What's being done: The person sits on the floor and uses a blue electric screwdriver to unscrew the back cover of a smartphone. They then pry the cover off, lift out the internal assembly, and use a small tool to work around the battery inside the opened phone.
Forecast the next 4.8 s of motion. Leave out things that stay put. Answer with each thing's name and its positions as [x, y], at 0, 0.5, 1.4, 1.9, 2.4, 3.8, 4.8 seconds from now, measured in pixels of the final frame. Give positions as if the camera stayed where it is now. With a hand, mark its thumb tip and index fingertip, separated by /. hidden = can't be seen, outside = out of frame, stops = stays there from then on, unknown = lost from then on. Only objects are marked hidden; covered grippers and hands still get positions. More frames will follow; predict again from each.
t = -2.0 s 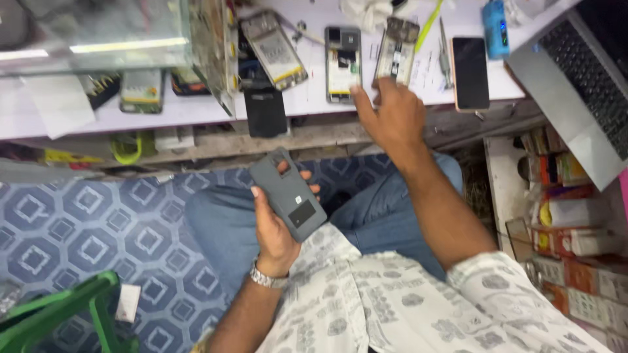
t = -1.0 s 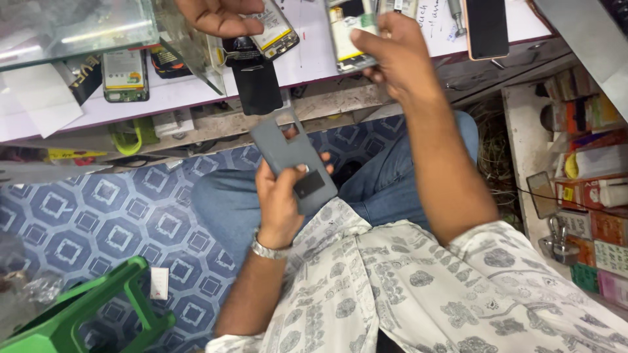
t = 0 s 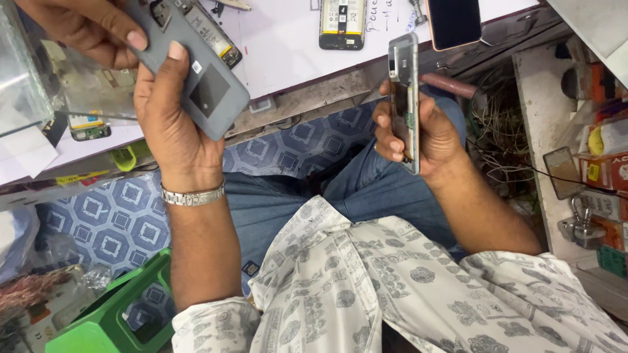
silver-grey smartphone with open back: [405, 103] [404, 98] [382, 114] [357, 171] [361, 181] [362, 172] [367, 181]
small SIM card tray: hidden hidden hidden [300, 173] [302, 186] [299, 180] [299, 195]
left hand: [172, 53]/[175, 33] [274, 29]/[280, 14] [294, 98]/[298, 81] [283, 177]/[290, 176] [290, 200]/[288, 189] [290, 191]/[290, 180] [292, 200]/[289, 189]
right hand: [435, 106]/[384, 91] [422, 98]/[394, 87] [391, 118]/[381, 104] [356, 181]/[350, 154] [362, 197]/[355, 170] [359, 179]/[347, 141] [364, 196]/[360, 163]

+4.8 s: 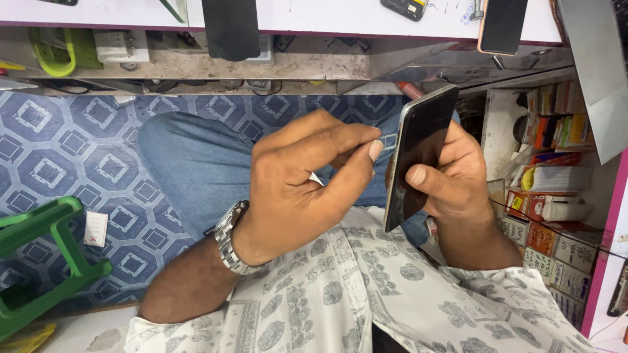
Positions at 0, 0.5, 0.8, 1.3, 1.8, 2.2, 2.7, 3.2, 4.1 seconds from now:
silver-grey smartphone with open back: [420, 155] [408, 156] [398, 162] [383, 180] [379, 181] [414, 11] outside hidden hidden
left hand: [372, 147]/[377, 132] [368, 145]/[371, 123] [358, 155]/[371, 111] [350, 161]/[358, 139] [342, 158]/[347, 128] [278, 112]/[296, 115] [254, 112]/[273, 115] [258, 116]/[268, 116] [332, 163]/[334, 132]
right hand: [414, 170]/[411, 135] [394, 172]/[398, 132] [390, 175]/[385, 135] [383, 190]/[367, 150] [384, 185]/[360, 157] outside outside outside [333, 123]/[307, 99]

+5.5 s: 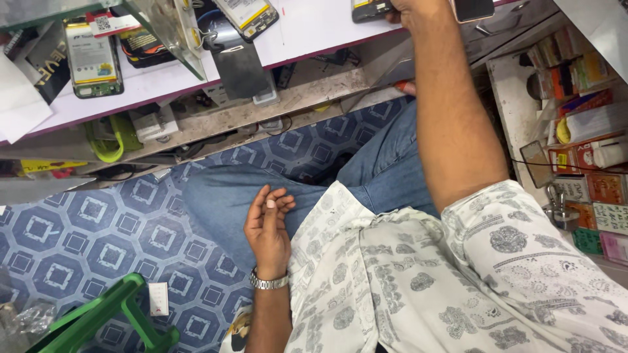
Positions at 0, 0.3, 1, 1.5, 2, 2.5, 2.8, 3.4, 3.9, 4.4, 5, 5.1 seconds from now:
opened black Mi phone with ribbon cable over battery: hidden [379, 25] [356, 200] [359, 201] [370, 205] [374, 205] [376, 207] [376, 209] [375, 206] [374, 207] [375, 194] [375, 194]
left hand: [269, 195]/[268, 177] [275, 198]/[274, 179] [346, 198]/[350, 176] [355, 215]/[319, 173] [356, 214]/[320, 172] [355, 212]/[312, 170] [352, 214]/[313, 171] [354, 214]/[322, 176] [351, 210]/[317, 169] [358, 212]/[322, 172] [361, 206]/[326, 172] [363, 205]/[328, 170]

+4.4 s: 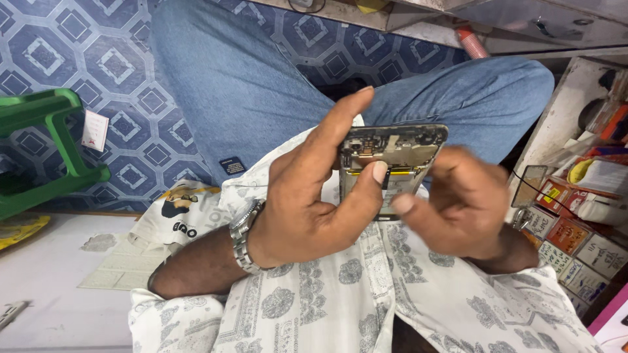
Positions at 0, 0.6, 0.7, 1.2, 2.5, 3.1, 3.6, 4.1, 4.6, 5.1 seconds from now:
opened black Mi phone with ribbon cable over battery: [392, 171] [399, 151] [398, 151] [397, 154] [360, 126] [430, 213] [430, 236] [435, 237] [445, 261] [450, 265]
left hand: [376, 172]/[360, 89] [381, 164]/[366, 92] [383, 163]/[370, 90] [383, 163]/[369, 86] [351, 121]/[332, 64] [393, 189]/[407, 167] [394, 231]/[396, 209] [401, 242]/[396, 218] [390, 273]/[389, 248] [403, 285]/[397, 261]
right hand: [402, 198]/[408, 156] [408, 148]/[450, 98] [407, 146]/[449, 98] [407, 152]/[437, 98] [372, 158]/[366, 125] [466, 216]/[401, 179] [454, 231]/[381, 208] [496, 275]/[396, 195] [502, 314]/[414, 212] [505, 311]/[414, 217]

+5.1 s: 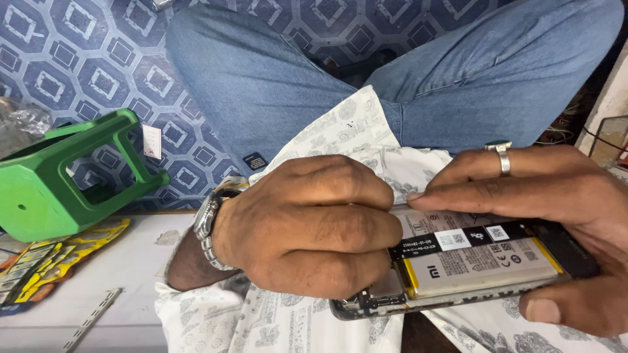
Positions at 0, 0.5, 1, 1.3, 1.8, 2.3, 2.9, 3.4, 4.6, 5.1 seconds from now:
opened black Mi phone with ribbon cable over battery: [456, 259] [452, 257] [366, 139] [362, 168] [371, 180] [374, 176] [377, 164] [346, 115] [381, 190] [367, 126]
left hand: [394, 285]/[381, 261] [378, 273]/[376, 250] [353, 165]/[309, 73] [353, 163]/[322, 84] [367, 174]/[353, 107] [373, 175]/[359, 108] [375, 169]/[361, 106] [339, 117]/[305, 71] [355, 203]/[357, 190] [356, 127]/[354, 117]
right hand: [532, 309]/[427, 203] [515, 309]/[423, 200] [385, 203]/[427, 122] [428, 164]/[408, 114] [406, 161]/[395, 135] [403, 159]/[392, 129] [401, 154]/[390, 130] [368, 169]/[375, 105] [407, 188]/[379, 165] [395, 147]/[374, 122]

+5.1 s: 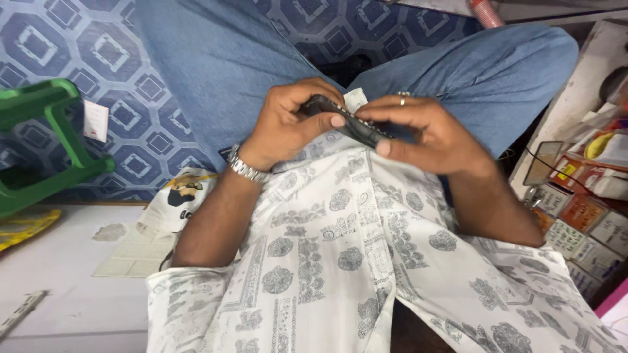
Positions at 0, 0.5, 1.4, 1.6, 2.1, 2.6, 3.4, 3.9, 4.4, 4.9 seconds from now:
opened black Mi phone with ribbon cable over battery: [351, 124] [363, 123] [359, 123] [358, 123] [358, 119] [357, 118] [355, 118] [355, 117] [351, 113] [348, 109]
left hand: [341, 123]/[340, 113] [355, 118]/[354, 107] [352, 120]/[351, 109] [352, 120]/[351, 109] [350, 115]/[350, 106] [351, 112]/[349, 104] [348, 110]/[348, 101] [349, 108]/[349, 99] [351, 98]/[351, 89] [351, 93]/[349, 85]
right hand: [377, 146]/[360, 120] [379, 114]/[369, 113] [373, 114]/[365, 115] [372, 114]/[363, 114] [372, 110]/[364, 109] [372, 107]/[364, 106] [368, 106]/[361, 107] [368, 105]/[361, 104] [362, 97]/[356, 97] [357, 90]/[350, 90]

